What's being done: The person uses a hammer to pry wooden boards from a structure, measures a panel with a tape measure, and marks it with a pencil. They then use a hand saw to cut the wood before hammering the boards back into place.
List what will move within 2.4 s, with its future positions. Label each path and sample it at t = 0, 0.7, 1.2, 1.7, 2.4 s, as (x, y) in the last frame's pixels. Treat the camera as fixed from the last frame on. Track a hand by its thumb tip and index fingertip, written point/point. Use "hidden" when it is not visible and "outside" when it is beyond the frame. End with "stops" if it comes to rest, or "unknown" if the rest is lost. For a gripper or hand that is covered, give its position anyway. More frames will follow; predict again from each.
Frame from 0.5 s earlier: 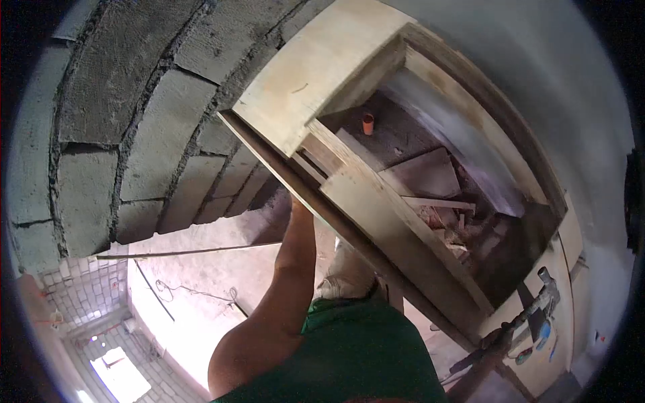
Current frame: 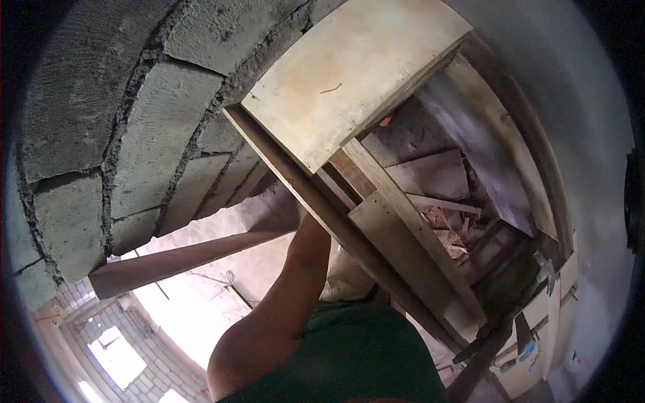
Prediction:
claw hammer: (512, 313) (478, 289) (419, 275) (413, 260) (392, 261)
left hand: (326, 163)/(329, 164) (323, 159)/(326, 160) (315, 163)/(319, 163) (317, 157)/(321, 158) (287, 162)/(291, 163)
right hand: (512, 313)/(501, 313) (464, 311)/(465, 308) (422, 302)/(431, 292) (412, 289)/(431, 273) (405, 280)/(412, 259)

